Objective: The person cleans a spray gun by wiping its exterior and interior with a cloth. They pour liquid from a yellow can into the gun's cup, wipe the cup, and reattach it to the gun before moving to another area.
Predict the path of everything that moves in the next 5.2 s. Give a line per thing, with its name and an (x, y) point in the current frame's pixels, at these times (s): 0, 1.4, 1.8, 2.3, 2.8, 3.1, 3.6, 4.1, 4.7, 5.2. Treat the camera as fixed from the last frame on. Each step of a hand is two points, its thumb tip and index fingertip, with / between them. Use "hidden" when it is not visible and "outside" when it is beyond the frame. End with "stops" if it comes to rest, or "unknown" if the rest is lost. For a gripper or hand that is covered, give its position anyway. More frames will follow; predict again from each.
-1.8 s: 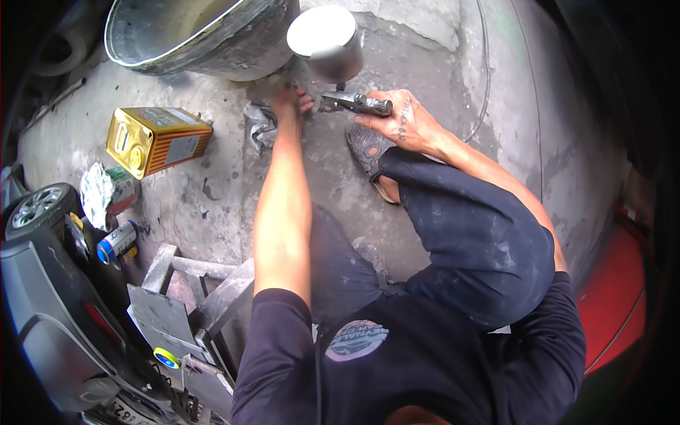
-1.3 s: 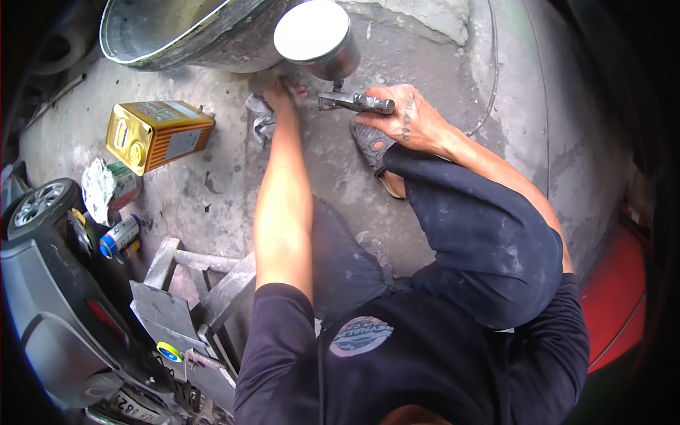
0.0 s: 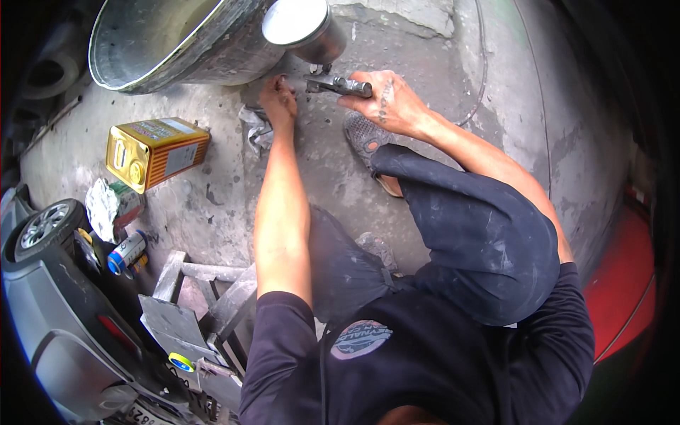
spray gun with metal cup: (327, 72) (307, 108) (306, 101) (314, 97) (321, 93) (324, 85) (327, 72) (328, 65) (327, 67) (332, 63)
left hand: (281, 82)/(287, 78) (266, 80)/(269, 77) (280, 84)/(280, 82) (270, 76)/(275, 71) (259, 81)/(264, 76) (260, 84)/(267, 71) (274, 79)/(276, 70) (293, 74)/(294, 70) (300, 81)/(296, 66) (311, 87)/(310, 62)
right hand: (346, 103)/(354, 92) (344, 132)/(339, 113) (343, 125)/(344, 107) (345, 126)/(345, 109) (348, 125)/(351, 110) (346, 117)/(349, 102) (345, 102)/(358, 93) (342, 95)/(357, 87) (344, 98)/(355, 89) (346, 92)/(359, 82)

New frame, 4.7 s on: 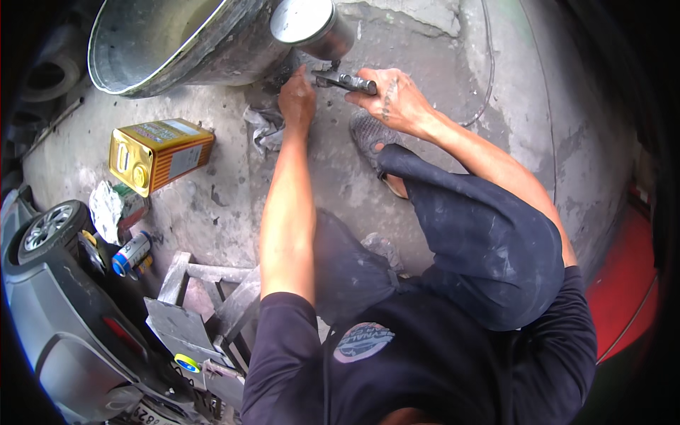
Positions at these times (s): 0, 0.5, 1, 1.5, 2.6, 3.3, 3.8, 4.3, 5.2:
spray gun with metal cup: (335, 67) (342, 61) (334, 65) (346, 45) (359, 44) (346, 64) (339, 73) (340, 77) (338, 79)
left hand: (306, 79)/(303, 65) (317, 86)/(317, 61) (318, 92)/(318, 72) (311, 91)/(313, 70) (311, 91)/(320, 64) (313, 74)/(309, 60) (298, 65)/(295, 72) (301, 65)/(306, 67) (278, 68)/(282, 66)
right hand: (352, 98)/(363, 89) (354, 92)/(368, 82) (350, 97)/(362, 87) (354, 80)/(370, 74) (365, 78)/(375, 71) (359, 97)/(369, 87) (356, 103)/(367, 94) (358, 111)/(364, 98) (362, 112)/(371, 103)

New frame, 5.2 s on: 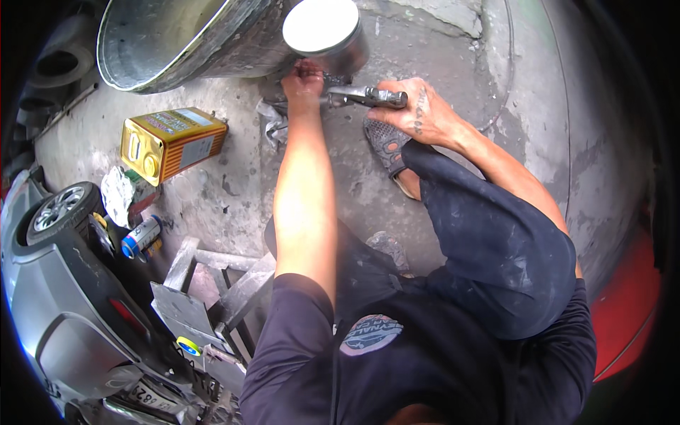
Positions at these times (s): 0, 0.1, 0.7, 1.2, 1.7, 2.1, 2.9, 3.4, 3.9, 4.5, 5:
spray gun with metal cup: (346, 82) (335, 91) (345, 70) (400, 69) (393, 75) stops
crumpled grey-white cloth: (273, 122) (273, 122) (273, 122) (285, 127) (289, 127) (266, 146) (261, 142) (233, 149) (224, 198) (257, 157) (311, 142)
left hand: (292, 61)/(296, 59) (289, 63)/(294, 60) (305, 69)/(311, 62) (282, 104)/(267, 89) (274, 117)/(276, 112) (298, 113)/(296, 100) (281, 98)/(299, 71) (256, 103)/(291, 71) (273, 91)/(286, 75) (327, 86)/(325, 83) (354, 119)/(346, 85)
right hand: (373, 113)/(383, 104) (369, 116)/(379, 107) (364, 100)/(374, 90) (407, 91)/(410, 90) (424, 68)/(423, 60) (325, 111)/(315, 78) (309, 98)/(296, 77) (295, 105)/(283, 91) (286, 145)/(271, 141) (302, 138)/(295, 131) (305, 168)/(296, 161)

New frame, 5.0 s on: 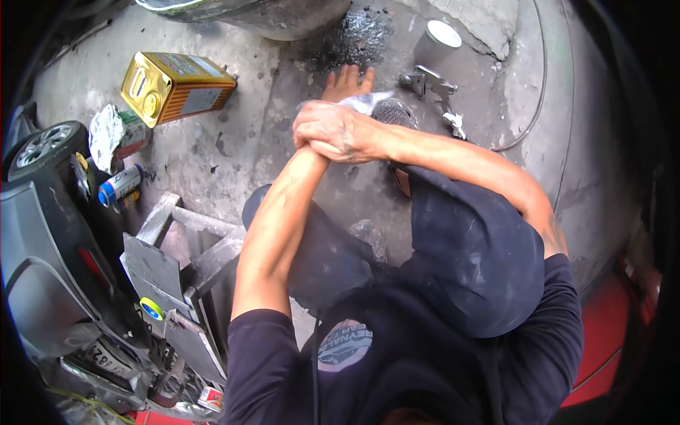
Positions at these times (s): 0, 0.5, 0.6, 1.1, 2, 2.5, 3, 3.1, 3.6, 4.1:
crumpled grey-white cloth: (356, 105) (329, 116) (327, 113) (345, 109) (387, 96) (317, 64) (398, 83) (390, 84) (320, 74) (300, 104)
left hand: (369, 104)/(370, 69) (368, 118)/(379, 98) (365, 113)/(374, 92) (289, 64)/(298, 46) (313, 37)/(288, 26) (302, 43)/(302, 37) (336, 24)/(335, 21) (338, 29)/(336, 24) (373, 72)/(374, 76) (354, 127)/(352, 118)
right hand: (314, 138)/(305, 130) (339, 87)/(328, 81) (327, 108)/(321, 102) (352, 61)/(348, 93) (351, 66)/(350, 61) (332, 73)/(328, 59) (355, 56)/(352, 49) (362, 52)/(357, 46) (319, 81)/(312, 73) (305, 109)/(299, 107)

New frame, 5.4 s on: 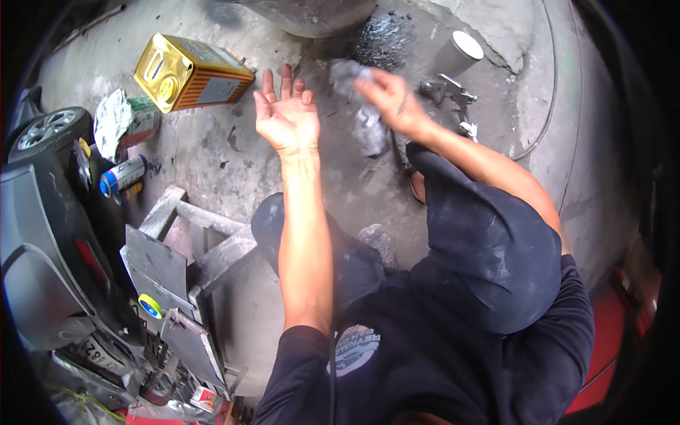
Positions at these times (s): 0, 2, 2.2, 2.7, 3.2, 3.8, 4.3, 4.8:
crumpled grey-white cloth: (357, 98) (291, 162) (330, 102) (348, 126) (343, 78) (352, 87) (357, 96) (332, 121)
left hand: (253, 93)/(270, 70) (342, 66)/(352, 61) (374, 91)/(369, 80) (383, 106)/(391, 79) (365, 128)/(368, 104) (355, 123)/(360, 96) (345, 134)/(353, 112) (347, 165)/(358, 153)
right hand: (354, 89)/(343, 85) (307, 157)/(300, 150) (328, 127)/(324, 120) (317, 124)/(319, 118) (353, 90)/(348, 84) (355, 106)/(356, 100) (353, 81)/(353, 78) (340, 115)/(336, 108)

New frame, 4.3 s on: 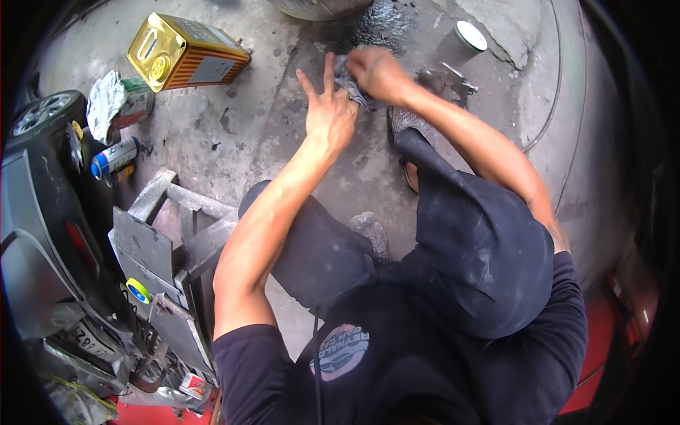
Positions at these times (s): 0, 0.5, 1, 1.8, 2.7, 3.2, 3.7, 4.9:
crumpled grey-white cloth: (350, 81) (323, 105) (328, 128) (337, 123) (365, 104) (346, 135) (354, 133) (360, 140)
left hand: (336, 119)/(345, 98) (338, 151)/(349, 139) (341, 172)/(358, 157) (349, 177)/(361, 166) (343, 182)/(350, 173) (345, 190)/(356, 178) (348, 190)/(356, 180) (376, 205)/(350, 207)
right hand: (347, 65)/(346, 62) (331, 99)/(328, 92) (334, 126)/(331, 121) (342, 122)/(336, 117) (365, 110)/(355, 106) (358, 144)/(353, 144) (364, 144)/(358, 147) (363, 149)/(345, 147)

